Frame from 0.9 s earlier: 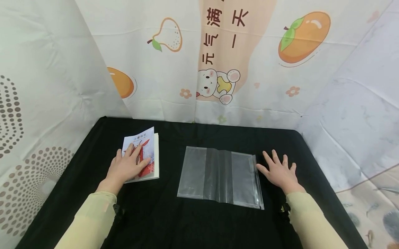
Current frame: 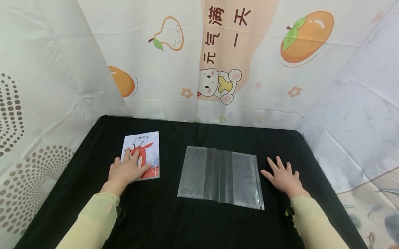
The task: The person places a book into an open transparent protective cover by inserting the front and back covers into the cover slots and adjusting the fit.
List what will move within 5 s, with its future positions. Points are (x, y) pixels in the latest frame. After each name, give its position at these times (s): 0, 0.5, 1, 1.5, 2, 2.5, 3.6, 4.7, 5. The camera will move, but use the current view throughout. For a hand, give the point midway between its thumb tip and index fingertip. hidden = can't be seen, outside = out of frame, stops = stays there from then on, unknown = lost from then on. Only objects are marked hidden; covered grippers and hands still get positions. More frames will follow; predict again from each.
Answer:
paperback book with red deer cover: (141, 156) (141, 156) (141, 156) (141, 156) (142, 156) (143, 155) (142, 153) (144, 149) (148, 147)
left hand: (146, 159) (143, 158) (141, 157) (141, 157) (142, 155) (137, 149) (131, 149) (135, 142) (139, 140)

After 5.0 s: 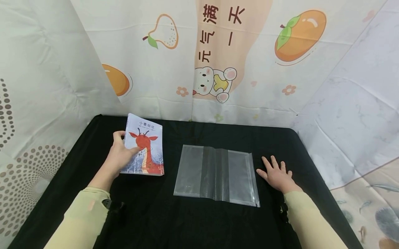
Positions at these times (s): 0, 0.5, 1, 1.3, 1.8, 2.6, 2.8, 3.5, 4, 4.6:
paperback book with red deer cover: (143, 146) (158, 143) (173, 143) (182, 145) (197, 149) (216, 156) (221, 159) (229, 165) (227, 170) (227, 171)
left hand: (134, 139) (148, 136) (163, 136) (173, 137) (188, 141) (207, 149) (212, 150) (221, 158) (222, 162) (219, 165)

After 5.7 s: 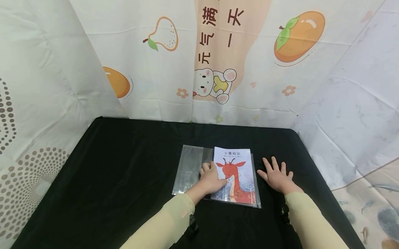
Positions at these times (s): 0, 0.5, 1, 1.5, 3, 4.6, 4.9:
left hand: (222, 171) (221, 172) (220, 171) (208, 167) (184, 176) (182, 179) unknown

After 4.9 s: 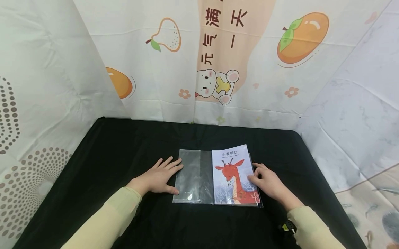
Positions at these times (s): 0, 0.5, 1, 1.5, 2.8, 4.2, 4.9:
right hand: (257, 180) (257, 178) (259, 177) (258, 174) (236, 164) (228, 170) (222, 175)

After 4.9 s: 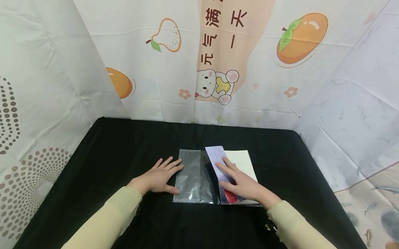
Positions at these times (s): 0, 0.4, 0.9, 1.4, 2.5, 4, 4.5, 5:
right hand: (222, 174) (220, 175) (220, 175) (218, 174) (217, 176) (216, 179) stops

